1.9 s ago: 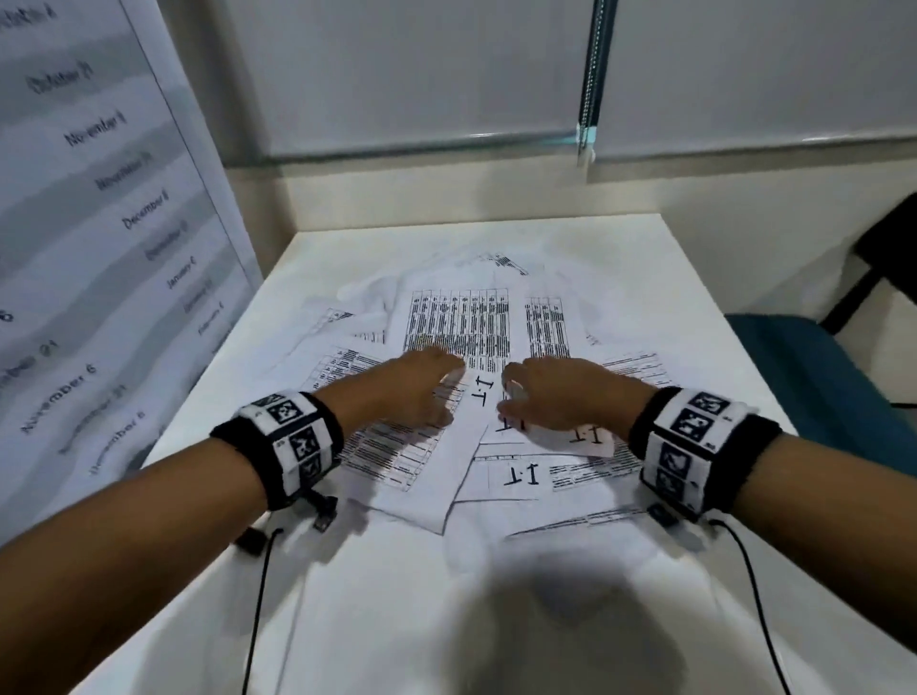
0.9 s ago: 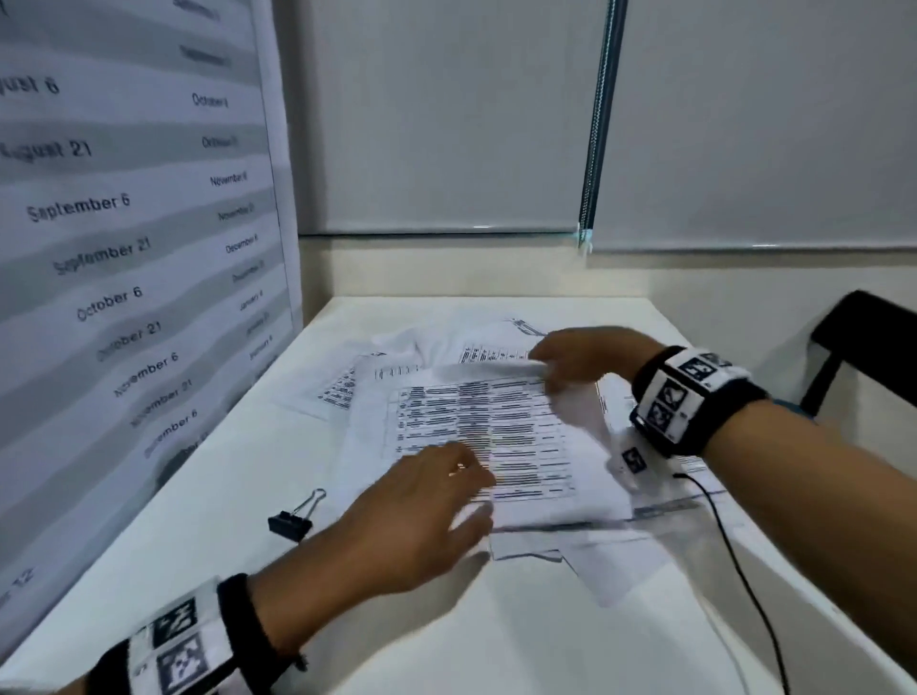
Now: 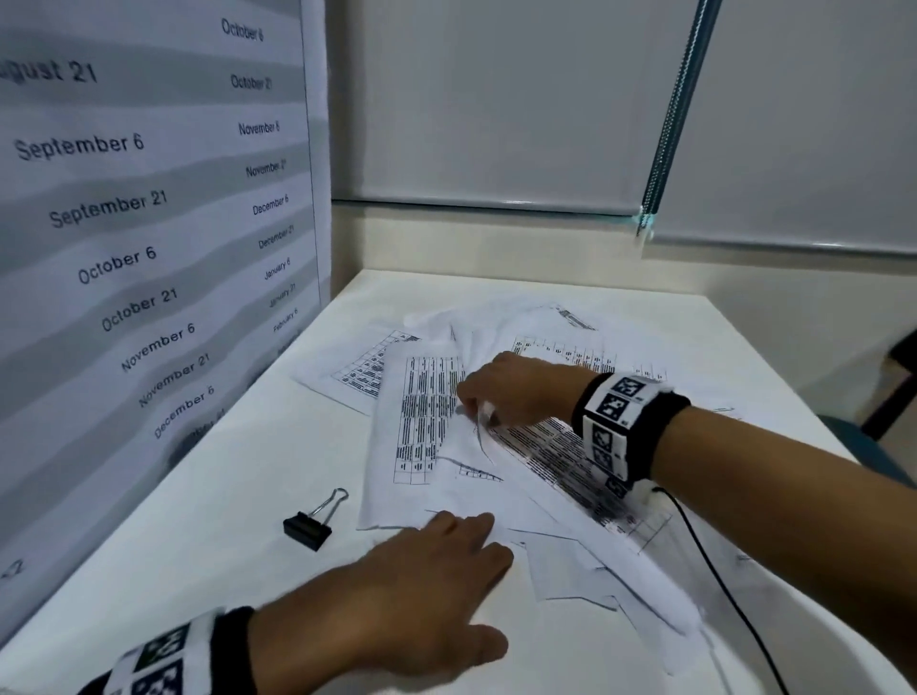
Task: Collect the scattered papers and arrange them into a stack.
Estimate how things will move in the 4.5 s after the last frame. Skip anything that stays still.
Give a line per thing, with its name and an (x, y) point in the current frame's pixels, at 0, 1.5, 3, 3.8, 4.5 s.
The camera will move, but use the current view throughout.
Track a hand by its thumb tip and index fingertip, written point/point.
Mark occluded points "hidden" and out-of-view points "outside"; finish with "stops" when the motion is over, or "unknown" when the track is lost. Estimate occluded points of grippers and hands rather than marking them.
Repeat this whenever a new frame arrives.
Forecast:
printed sheet marked I.T, gathered into a paper stack: (573, 480) (652, 533) (685, 300) (512, 405) (477, 365)
printed table sheets marked I.T: (418, 423) (429, 400) (459, 303) (482, 203) (447, 175)
left hand: (501, 641)/(504, 563) (478, 458)/(448, 410) (427, 248)/(449, 219) (394, 223)/(442, 198) (394, 252)/(392, 210)
right hand: (495, 419)/(479, 415) (562, 408)/(554, 405) (880, 157)/(887, 143) (601, 315)/(584, 311) (571, 302)/(550, 293)

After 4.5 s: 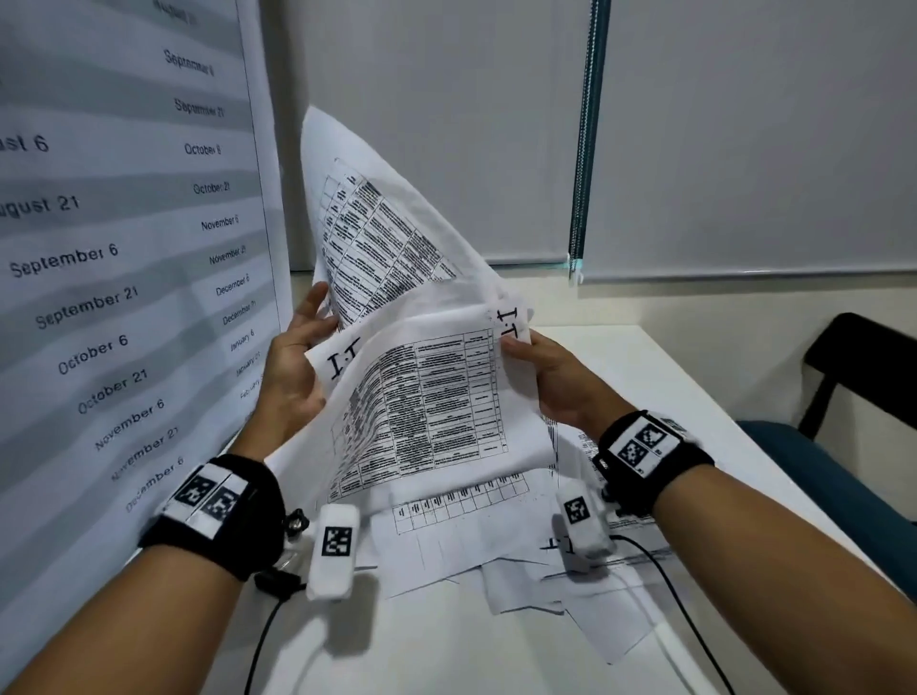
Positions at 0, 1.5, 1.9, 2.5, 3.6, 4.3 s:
printed sheet marked I.T, gathered into a paper stack: (423, 408) (505, 357) (598, 354) (520, 396) (470, 347) (334, 270)
printed table sheets marked I.T: (384, 251) (440, 255) (409, 415) (388, 388) hidden hidden
left hand: (341, 320)/(336, 285) (419, 292)/(442, 315) (393, 300)/(400, 299) (459, 275)/(454, 260) (431, 348)/(424, 336) (295, 290)/(284, 273)
right hand: (496, 346)/(482, 340) (588, 245)/(580, 229) (655, 224)/(651, 223) (469, 261)/(466, 256) (515, 343)/(513, 336) (470, 494)/(412, 458)

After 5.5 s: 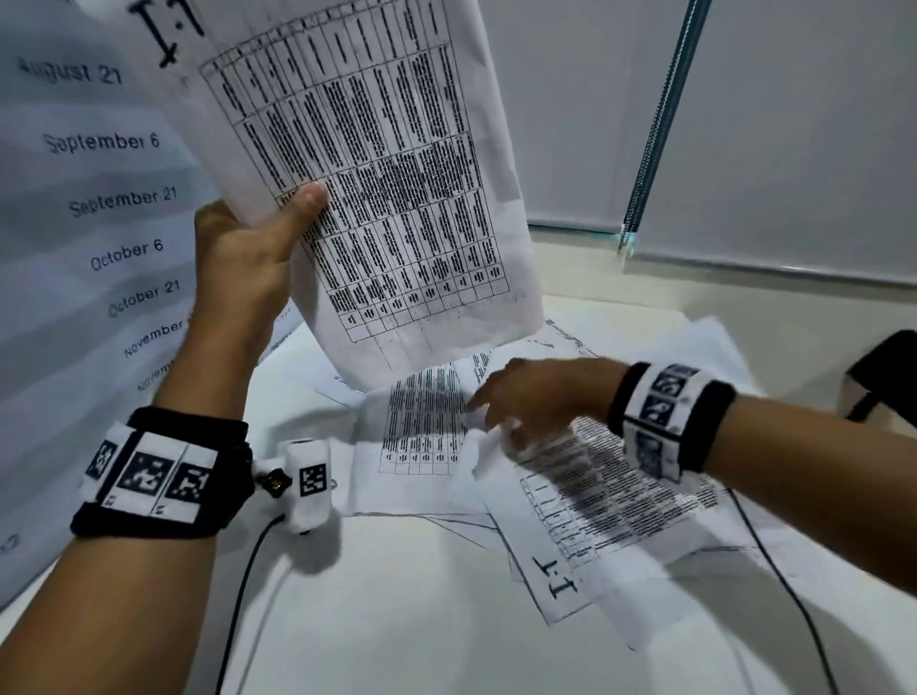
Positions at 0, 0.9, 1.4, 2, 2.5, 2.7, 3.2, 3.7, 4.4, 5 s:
printed sheet marked I.T, gathered into a paper stack: (365, 165) (370, 169) (370, 175) (359, 209) (431, 180) (436, 211) (523, 259) (440, 218) (441, 207) (441, 199)
second printed sheet marked I.T: (602, 494) (716, 360) (666, 515) (607, 355) (552, 296) (552, 303) (547, 267) (459, 225) (446, 214) (444, 206)
third printed sheet marked I.T: hidden (524, 380) (524, 380) (524, 380) (524, 380) (524, 380) (524, 380) (524, 380) (544, 430) (563, 444)
left hand: (323, 188)/(283, 204) (325, 173)/(269, 185) (333, 184)/(284, 196) (361, 208)/(350, 221) (455, 209)/(485, 243) (491, 268)/(481, 259) (460, 218)/(446, 201) (416, 217)/(402, 215) (410, 209)/(401, 204) (411, 208)/(398, 203)
right hand: (516, 446)/(492, 430) (686, 259)/(678, 260) (578, 440)/(568, 422) (640, 238)/(636, 218) (623, 231)/(644, 199) (615, 235)/(638, 215) (613, 210)/(615, 199) (576, 383)/(569, 375) (517, 437)/(461, 402) (521, 442)/(493, 407)

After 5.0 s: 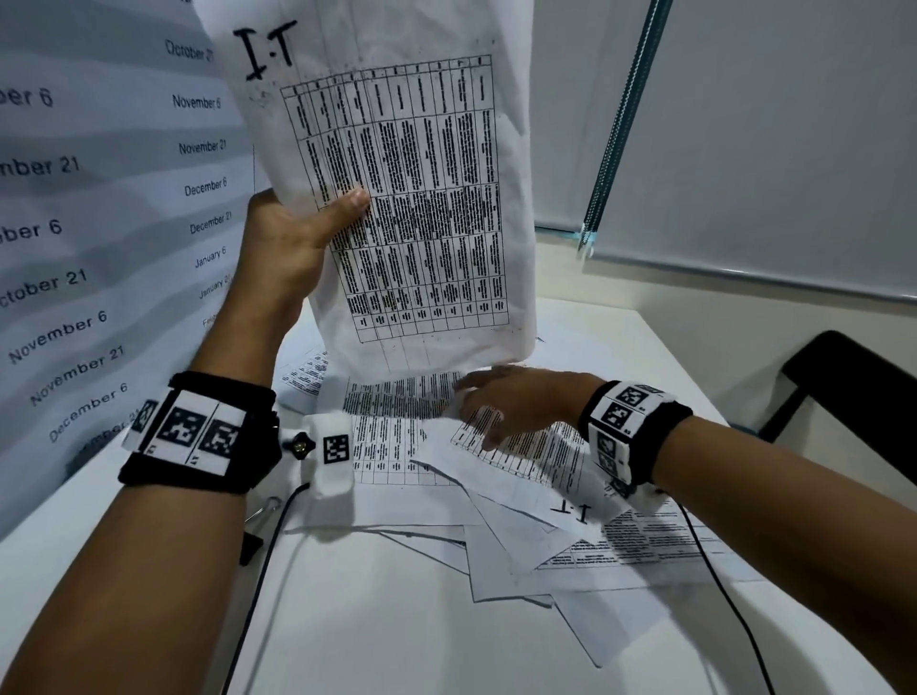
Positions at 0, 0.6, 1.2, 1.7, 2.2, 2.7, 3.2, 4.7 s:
printed sheet marked I.T, gathered into a paper stack: (401, 186) (395, 184) (400, 191) (388, 197) (476, 269) (489, 302) (399, 205) (347, 136)
third printed sheet marked I.T: (530, 451) (560, 465) (553, 507) (524, 399) (506, 233) (487, 305) (403, 208) (354, 138)
printed table sheet: (394, 444) (394, 444) (394, 444) (394, 444) (394, 444) (394, 444) (394, 444) (599, 303)
left hand: (368, 195)/(353, 189) (361, 190)/(350, 189) (364, 190)/(348, 199) (363, 201)/(349, 208) (400, 189)/(453, 224) (455, 293)/(447, 272) (358, 187)/(338, 190) (279, 96)/(242, 129)
right hand: (485, 447)/(456, 411) (527, 404)/(541, 394) (507, 446)/(499, 431) (546, 326)/(578, 326) (587, 199)/(588, 198) (541, 272)/(547, 273) (505, 340)/(492, 338) (620, 201)/(583, 178)

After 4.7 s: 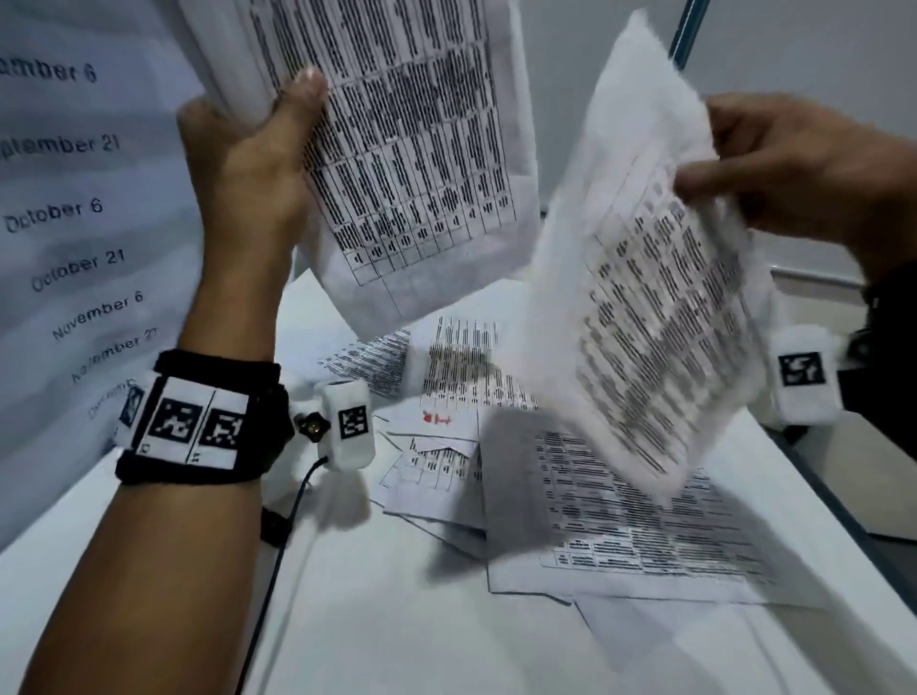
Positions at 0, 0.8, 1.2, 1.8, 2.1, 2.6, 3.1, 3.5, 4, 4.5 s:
printed sheet marked I.T, gathered into a paper stack: (394, 115) (437, 180) (508, 310) (555, 300) (635, 266) (846, 188) (865, 194) (874, 198) (810, 195) (762, 213)
third printed sheet marked I.T: (398, 118) (440, 185) hidden hidden hidden hidden hidden hidden hidden hidden
printed table sheet: (645, 294) (624, 497) (579, 299) (580, 309) (664, 274) outside outside outside (897, 204) (841, 223)
printed sheet marked HR in red: (466, 373) (466, 373) (466, 373) (466, 373) (466, 373) (500, 368) (541, 344) (481, 333) (430, 424) (434, 429)
left hand: (326, 72)/(290, 105) (408, 158)/(386, 174) (450, 244)/(471, 242) (520, 303)/(518, 265) (519, 204)/(541, 249) (505, 428)/(556, 419) (544, 268)/(539, 246) (497, 201)/(513, 198) (477, 391)/(499, 392) (481, 387)/(481, 371)
right hand: (677, 186)/(638, 161) (559, 413)/(565, 419) (657, 184)/(659, 175) (629, 262)/(641, 246) (699, 265)/(693, 287) outside outside outside (893, 207)/(872, 224) (852, 215)/(820, 247)

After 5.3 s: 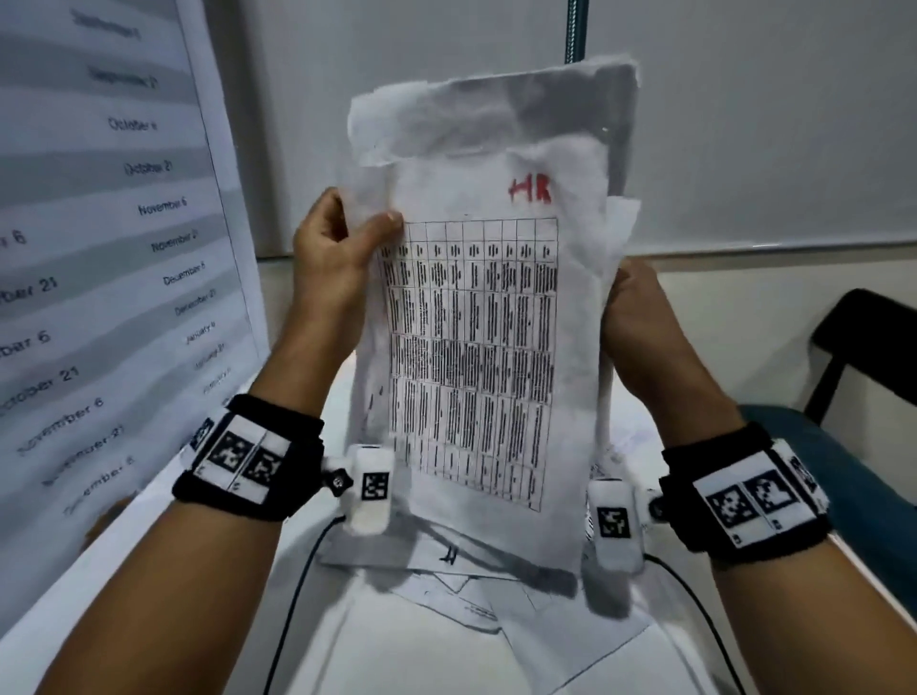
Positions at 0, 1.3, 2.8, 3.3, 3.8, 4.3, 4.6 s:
printed sheet marked I.T, gathered into a paper stack: (494, 308) (442, 329) (665, 211) (671, 210) (616, 229) (653, 257) (605, 301)
printed sheet marked HR in red: (473, 351) (434, 330) (678, 213) (683, 211) (624, 230) (651, 257) hidden
printed sheet with small IT mark: (423, 545) (423, 545) (477, 512) (395, 352) (370, 506) (368, 384) (433, 361)
printed table sheet: hidden hidden hidden hidden (410, 377) (417, 204) (495, 145)
left hand: (395, 221)/(384, 205) (348, 257)/(344, 257) (524, 413)/(536, 401) (374, 302)/(368, 315) (383, 431)/(348, 418) (346, 286)/(339, 276) (372, 248)/(363, 233)
right hand: (567, 278)/(546, 278) (587, 277)/(537, 244) (738, 194)/(744, 212) (747, 191)/(742, 209) (686, 212)/(687, 229) (712, 229)/(711, 249) (601, 256)/(597, 277)

